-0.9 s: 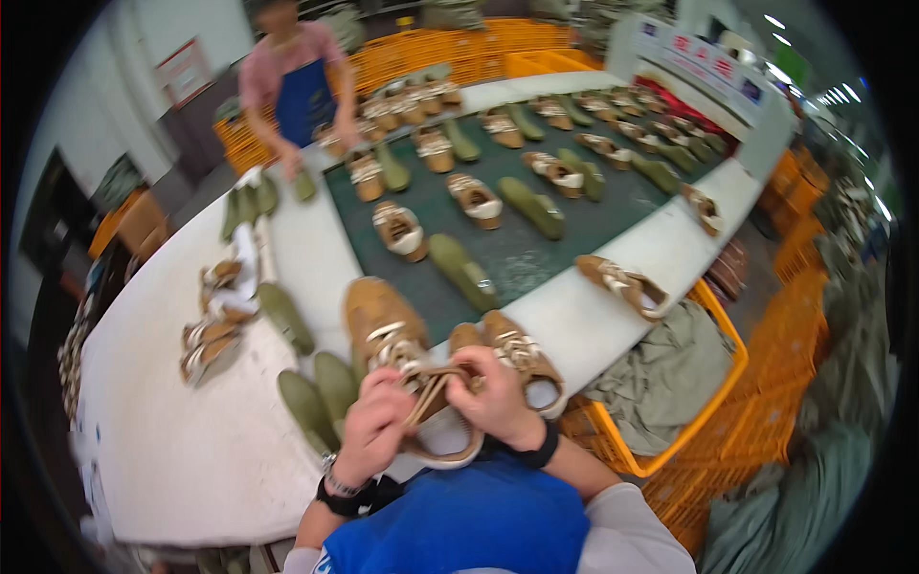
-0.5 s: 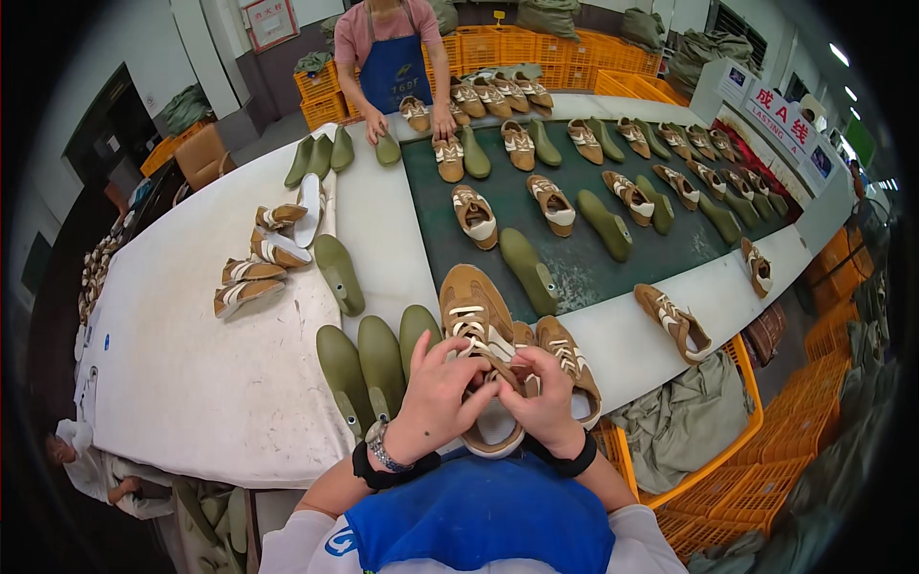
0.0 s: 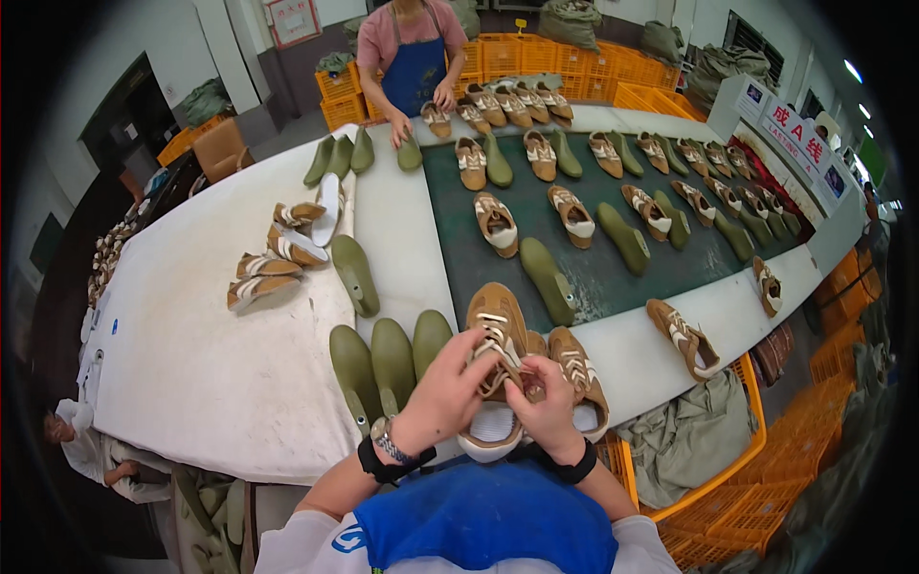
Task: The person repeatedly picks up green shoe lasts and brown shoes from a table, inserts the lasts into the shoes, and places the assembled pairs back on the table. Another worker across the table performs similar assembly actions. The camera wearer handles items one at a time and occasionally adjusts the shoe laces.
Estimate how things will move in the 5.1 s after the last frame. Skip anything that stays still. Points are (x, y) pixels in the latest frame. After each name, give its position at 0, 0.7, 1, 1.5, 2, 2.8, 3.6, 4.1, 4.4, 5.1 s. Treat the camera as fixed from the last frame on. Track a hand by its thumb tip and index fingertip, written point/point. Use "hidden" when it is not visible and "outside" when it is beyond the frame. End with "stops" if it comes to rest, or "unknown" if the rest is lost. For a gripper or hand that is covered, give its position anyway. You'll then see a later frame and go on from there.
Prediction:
brown sneaker with white stripes: (492, 366) (427, 353) (302, 368) (306, 391) (305, 389) (305, 389) (308, 388) (319, 373) (456, 346) (304, 337)
brown sneaker with white stripes: (682, 339) (682, 339) (682, 339) (682, 339) (682, 339) (682, 339) (671, 326) (616, 362) (595, 354) (595, 354)
left hand: (480, 395)/(497, 356) (400, 351)/(405, 326) (280, 368)/(281, 347) (295, 393)/(292, 374) (395, 389)/(393, 369) (372, 411)/(359, 381) (311, 407)/(299, 392) (344, 412)/(335, 402) (453, 421)/(451, 394) (330, 377)/(324, 373)
right hand: (509, 384)/(525, 359) (536, 376)/(541, 346) (601, 395)/(613, 374) (586, 404)/(593, 380) (553, 397)/(553, 380) (418, 420)/(422, 405) (681, 341)/(685, 333) (612, 390)/(618, 389) (506, 401)/(500, 364) (415, 291)/(409, 283)

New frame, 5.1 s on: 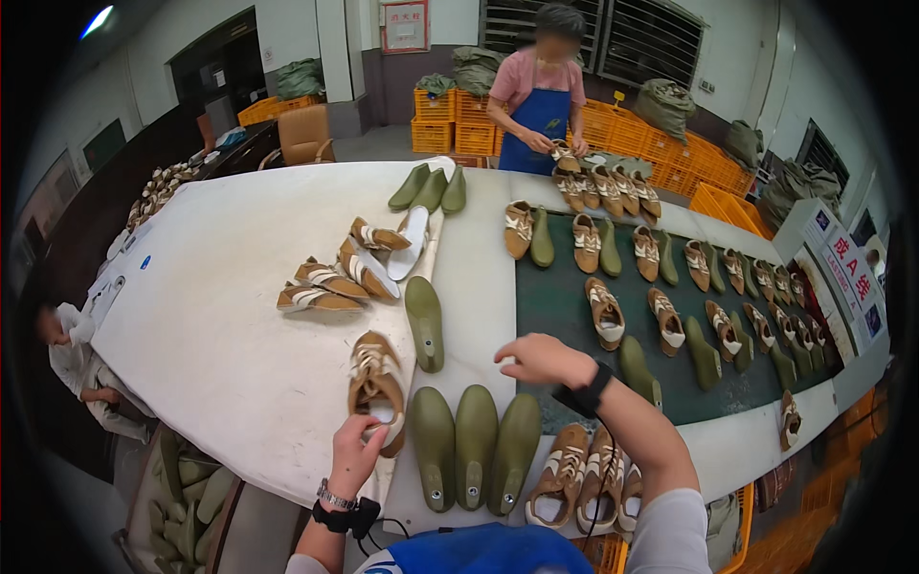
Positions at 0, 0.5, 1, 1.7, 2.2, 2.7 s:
brown sneaker with white stripes: (376, 390) (360, 417) (361, 416) (377, 413) (465, 435) (490, 436)
green shoe last: (424, 323) (439, 313) (568, 366) stops
left hand: (386, 432)/(379, 426) (377, 467)/(370, 462) (372, 455)/(364, 454) (400, 457)/(387, 442) (463, 488)/(459, 470) (471, 491)/(475, 469)
right hand: (503, 372)/(496, 360) (444, 330)/(444, 313) (565, 396)/(563, 381) (518, 455)/(510, 438) (485, 487)/(475, 459) (474, 489)/(471, 459)

